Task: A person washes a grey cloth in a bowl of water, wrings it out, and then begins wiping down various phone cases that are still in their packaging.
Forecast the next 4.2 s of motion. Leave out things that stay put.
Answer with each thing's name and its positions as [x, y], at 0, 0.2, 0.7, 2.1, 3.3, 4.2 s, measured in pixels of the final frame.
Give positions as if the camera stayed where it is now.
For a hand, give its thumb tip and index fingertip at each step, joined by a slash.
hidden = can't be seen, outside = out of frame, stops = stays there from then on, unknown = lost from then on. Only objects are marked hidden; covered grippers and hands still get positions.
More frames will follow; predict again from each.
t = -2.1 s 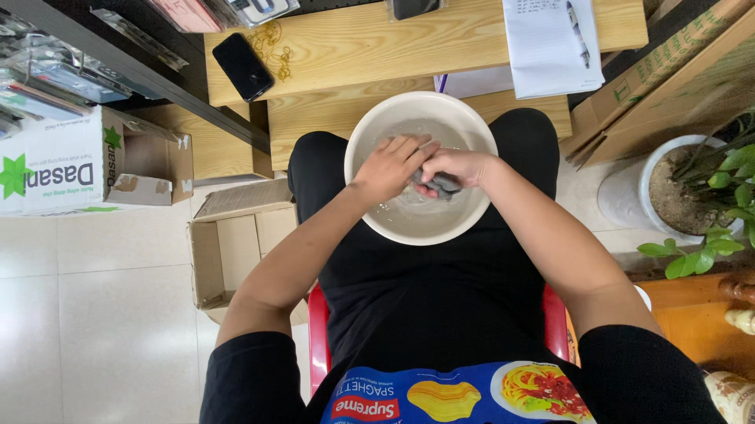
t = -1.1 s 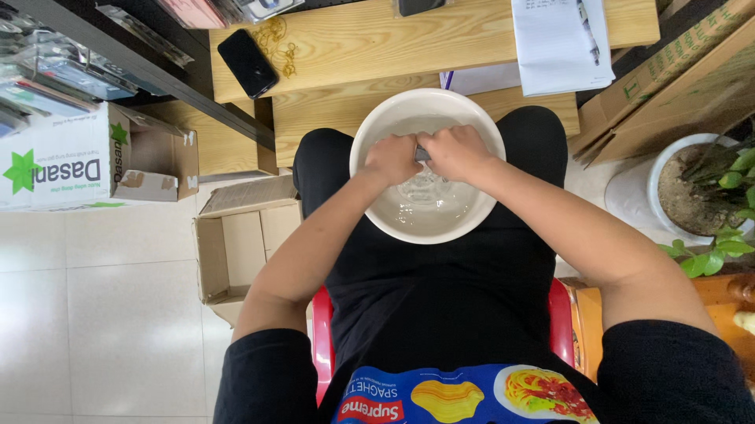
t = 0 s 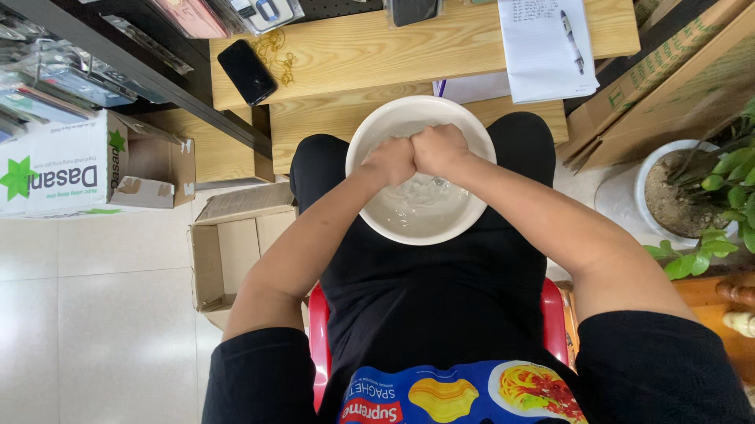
left hand: [411, 169]/[406, 170] [427, 174]/[418, 172] [428, 170]/[415, 173] [418, 168]/[409, 171] [420, 196]/[413, 159] [411, 173]/[400, 172]
right hand: [414, 158]/[424, 162] [413, 143]/[418, 144] [408, 141]/[416, 144] [414, 149]/[421, 152] [420, 191]/[427, 189] [415, 166]/[423, 160]

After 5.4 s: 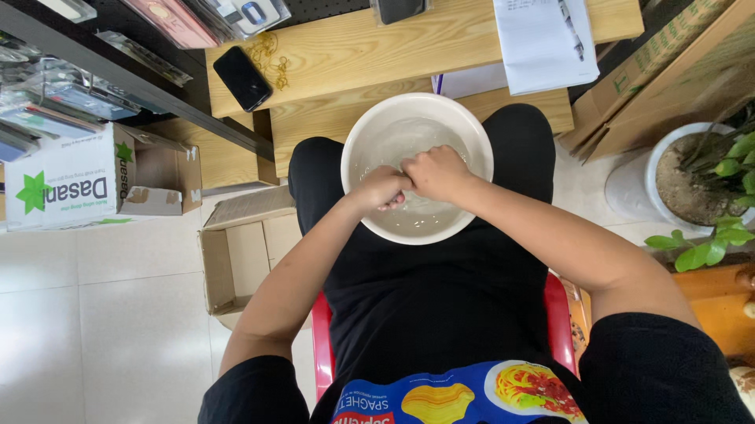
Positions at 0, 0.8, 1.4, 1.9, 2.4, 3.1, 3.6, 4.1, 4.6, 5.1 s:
grey cloth: [408, 183] [409, 159] [379, 132] [394, 136] [407, 139] [421, 109] [430, 61] [419, 113] [423, 78] [406, 96]
left hand: [416, 191]/[410, 197] [401, 173]/[394, 171] [398, 147]/[378, 159] [400, 123]/[395, 148] [403, 124]/[405, 152] [399, 145]/[393, 120] [382, 131]/[378, 72] [401, 114]/[362, 132] [424, 138]/[434, 111] [441, 198]/[460, 114]
right hand: [413, 183]/[418, 181] [416, 176]/[426, 180] [403, 113]/[403, 122] [387, 102]/[406, 114] [408, 154]/[418, 125] [436, 69]/[470, 94] [440, 28]/[437, 30] [472, 26]/[453, 26] [453, 90]/[466, 0] [427, 148]/[394, 133]

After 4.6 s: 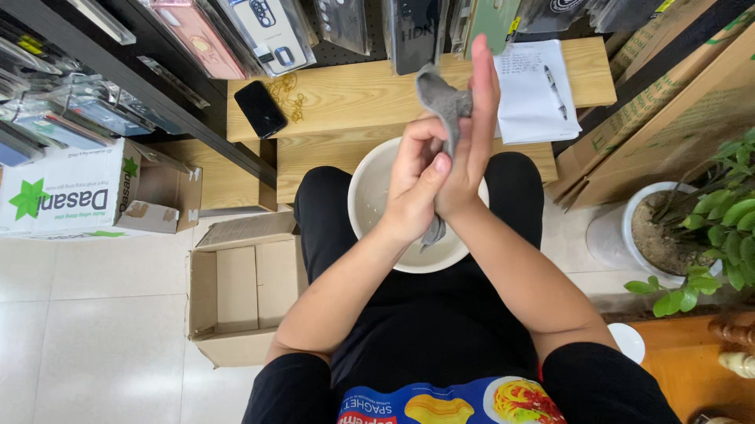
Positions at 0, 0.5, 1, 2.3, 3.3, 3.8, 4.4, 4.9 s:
grey cloth: [445, 115] [422, 131] [404, 180] [360, 322] [403, 226] [344, 216] [353, 214] [372, 206]
white plastic bowl: [419, 204] [419, 204] [419, 204] [418, 201] [615, 193] [579, 231] [557, 228] [554, 234]
left hand: [442, 164]/[450, 144] [447, 221]/[467, 150] [410, 194]/[401, 151] [387, 285]/[391, 278] [428, 188]/[442, 186] [345, 183]/[360, 184] [347, 180]/[366, 184] [351, 176]/[377, 174]
right hand: [471, 127]/[484, 59] [438, 176]/[409, 161] [403, 197]/[395, 187] [442, 162]/[465, 151] [682, 223]/[689, 216] [597, 271]/[615, 277] [553, 267]/[561, 274] [551, 269]/[543, 276]

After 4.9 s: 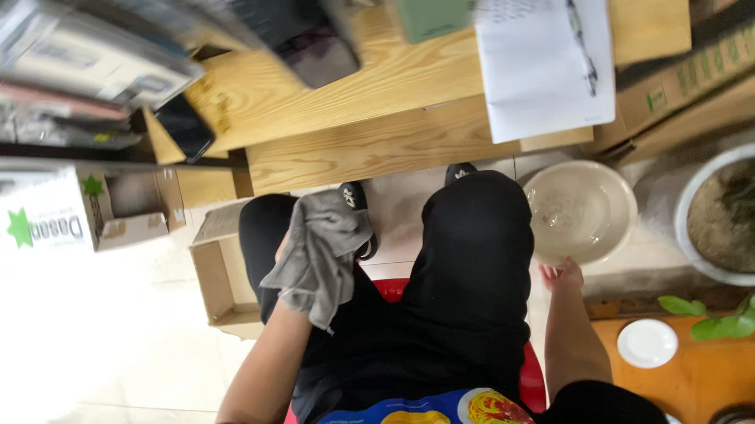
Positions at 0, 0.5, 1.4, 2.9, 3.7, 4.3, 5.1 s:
grey cloth: [319, 254] [323, 259] [348, 274] [204, 329] [301, 314] [293, 332] [282, 307]
left hand: [286, 224]/[323, 208] [273, 252]/[318, 230] [242, 264]/[293, 249] [78, 339]/[18, 327] [296, 292]/[278, 281] [299, 337]/[292, 323] [259, 317]/[243, 312]
right hand: [571, 256]/[563, 261] [380, 271]/[372, 262] [430, 234]/[428, 208] [368, 270]/[336, 226] [350, 308]/[341, 297] [321, 314]/[295, 277] [333, 311]/[327, 300]

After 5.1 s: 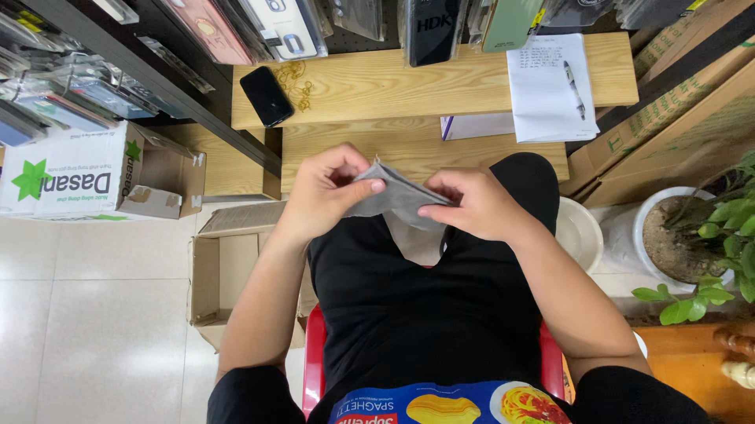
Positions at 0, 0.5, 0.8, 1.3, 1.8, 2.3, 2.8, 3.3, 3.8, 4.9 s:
grey cloth: [395, 197] [375, 185] [379, 182] [405, 186] [417, 174] [416, 105] [408, 90] [408, 96] [420, 95] [443, 96]
left hand: [385, 193]/[372, 187] [309, 162]/[297, 155] [299, 164]/[286, 157] [319, 168]/[308, 166] [340, 158]/[330, 160] [367, 91]/[359, 90] [402, 100]/[398, 71] [376, 96]/[358, 72] [368, 115]/[364, 132] [426, 120]/[421, 110]
right hand: [428, 213]/[425, 203] [466, 203]/[463, 190] [484, 188]/[490, 173] [510, 167]/[514, 161] [513, 149]/[516, 142] [471, 76]/[475, 70] [394, 92]/[400, 95] [436, 93]/[454, 83] [424, 139]/[434, 104] [450, 85]/[452, 80]

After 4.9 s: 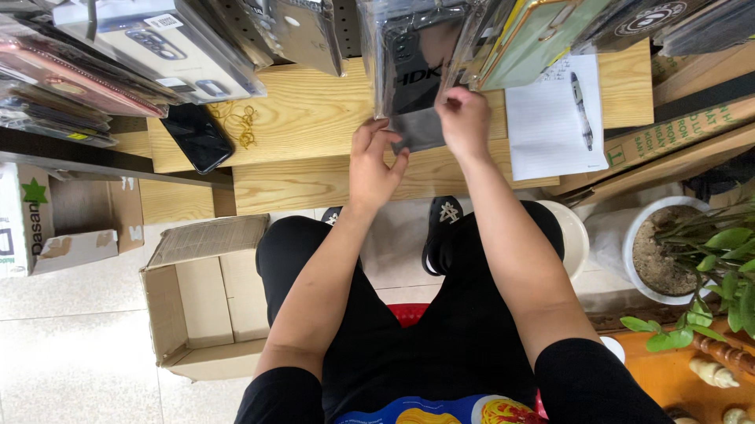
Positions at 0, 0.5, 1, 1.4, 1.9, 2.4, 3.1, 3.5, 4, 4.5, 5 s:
grey cloth: [425, 124] [428, 122] [430, 121] [442, 114] [432, 121] [441, 114] [401, 134] [405, 117] [398, 128] [397, 122] [405, 130]
left hand: [405, 157]/[398, 147] [400, 157]/[397, 151] [400, 160]/[398, 153] [412, 142]/[412, 116] [415, 143]/[408, 106] [386, 140]/[387, 104] [388, 119]/[373, 116] [398, 120]/[392, 83] [399, 130]/[376, 90] [330, 181]/[327, 168] [314, 240]/[319, 231]
right hand: [433, 106]/[436, 99] [459, 99]/[465, 90] [465, 106]/[475, 103] [412, 124]/[412, 96] [429, 118]/[445, 94] [405, 152]/[400, 140] [423, 102]/[428, 114] [398, 110]/[406, 122] [395, 124]/[399, 93] [416, 148]/[427, 149] [419, 148]/[430, 151]

